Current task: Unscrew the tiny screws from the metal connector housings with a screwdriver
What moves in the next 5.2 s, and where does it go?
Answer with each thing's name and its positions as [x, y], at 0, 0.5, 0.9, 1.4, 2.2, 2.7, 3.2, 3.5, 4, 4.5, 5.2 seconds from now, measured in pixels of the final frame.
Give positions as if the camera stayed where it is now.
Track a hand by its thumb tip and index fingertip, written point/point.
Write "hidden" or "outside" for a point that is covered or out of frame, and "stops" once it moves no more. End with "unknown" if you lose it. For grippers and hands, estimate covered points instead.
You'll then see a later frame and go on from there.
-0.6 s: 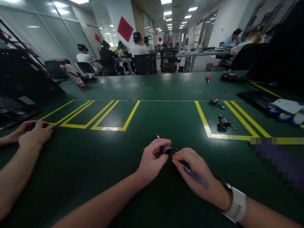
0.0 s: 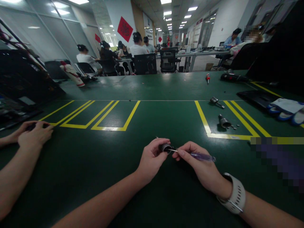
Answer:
cylindrical metal connector housing: [166, 148] [165, 150] [165, 149] [165, 149] [164, 148] [169, 155] [170, 155] [168, 154] [168, 153] [177, 160] [201, 196]
purple-handled screwdriver: [195, 156] [189, 173] [189, 174] [189, 176] [189, 173] [213, 158] [199, 149] [206, 151] [195, 177] [202, 149] [199, 149]
left hand: [168, 153]/[171, 141] [166, 152]/[169, 143] [166, 152]/[170, 143] [167, 150]/[170, 143] [167, 151]/[169, 142] [171, 157]/[175, 149] [171, 158]/[177, 150] [170, 156]/[174, 147] [169, 157]/[175, 147] [178, 171]/[182, 154] [204, 207]/[204, 187]
right hand: [179, 152]/[177, 154] [178, 166]/[172, 165] [178, 166]/[173, 167] [177, 166]/[173, 169] [178, 164]/[170, 162] [193, 147]/[192, 157] [186, 141]/[187, 151] [191, 142]/[189, 150] [177, 165]/[177, 169] [187, 141]/[188, 151] [184, 142]/[188, 154]

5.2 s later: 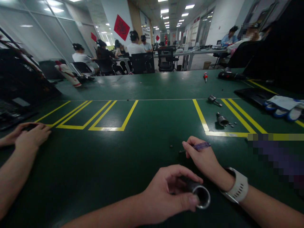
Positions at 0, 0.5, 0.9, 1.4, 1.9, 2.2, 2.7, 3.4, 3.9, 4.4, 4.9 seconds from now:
cylindrical metal connector housing: [198, 194] [173, 154] [173, 156] [170, 160] [169, 161] [173, 163] [206, 210] [185, 169] [160, 143] stops
purple-handled screwdriver: [197, 148] [224, 153] [216, 177] [207, 194] [203, 199] [227, 177] [192, 146] [211, 146] [200, 145] [189, 148] [190, 165]
left hand: [201, 205]/[202, 185] [170, 154]/[171, 146] [173, 157]/[173, 148] [173, 161]/[172, 153] [173, 161]/[173, 153] [175, 165]/[177, 155] outside/[213, 193] [187, 172]/[185, 160] [157, 142]/[159, 138] [158, 142]/[161, 139] [160, 144]/[160, 137]
right hand: [182, 141]/[186, 152] [203, 141]/[202, 152] [189, 158]/[191, 171] [184, 170]/[185, 182] [180, 174]/[182, 186] [196, 157]/[194, 167] [178, 142]/[178, 149] [190, 138]/[189, 145] [184, 141]/[183, 145] [179, 143]/[176, 150] [180, 158]/[178, 164]

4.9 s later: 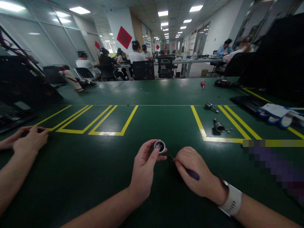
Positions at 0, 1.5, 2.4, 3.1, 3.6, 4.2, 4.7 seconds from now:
cylindrical metal connector housing: [159, 147] [164, 162] [157, 133] [159, 140] stops
purple-handled screwdriver: [187, 170] [197, 203] [176, 138] [176, 148] [177, 151] [177, 152] [178, 148]
left hand: [159, 149]/[158, 142] [165, 159]/[170, 154] [163, 137]/[159, 131] [166, 140]/[161, 142] stops
right hand: [177, 162]/[176, 168] [181, 182]/[173, 185] [176, 133]/[173, 140] [176, 144]/[171, 149] [176, 147]/[171, 153] [176, 148]/[172, 154] [180, 144]/[175, 149]

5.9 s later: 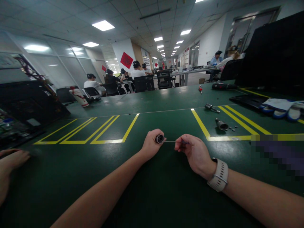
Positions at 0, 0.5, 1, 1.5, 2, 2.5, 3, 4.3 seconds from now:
purple-handled screwdriver: [179, 142] [181, 145] [183, 147] [183, 147] [178, 142] [179, 142] [178, 144] [179, 145]
right hand: [182, 137]/[178, 143] [180, 140]/[178, 146] [176, 140]/[174, 150] [175, 142]/[174, 152] [178, 137]/[174, 143] [180, 137]/[176, 143] [178, 139]/[174, 146] [178, 139]/[174, 146]

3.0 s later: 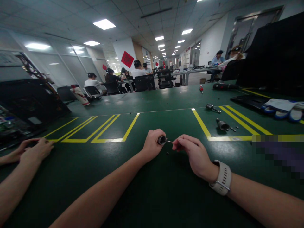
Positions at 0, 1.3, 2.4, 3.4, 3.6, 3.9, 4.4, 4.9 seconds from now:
right hand: [178, 139]/[174, 146] [178, 140]/[174, 147] [182, 137]/[178, 143] [182, 138]/[179, 142] [182, 138]/[178, 141] [181, 138]/[178, 144] [182, 139]/[179, 144] [184, 139]/[181, 144]

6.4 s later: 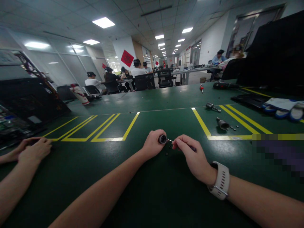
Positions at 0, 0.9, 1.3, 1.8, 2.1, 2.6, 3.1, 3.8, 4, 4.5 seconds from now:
right hand: [177, 139]/[176, 149] [174, 144]/[172, 151] [175, 143]/[174, 153] [174, 144]/[173, 154] [176, 142]/[175, 152] [178, 141]/[174, 151] [178, 138]/[172, 144] [180, 137]/[177, 143] stops

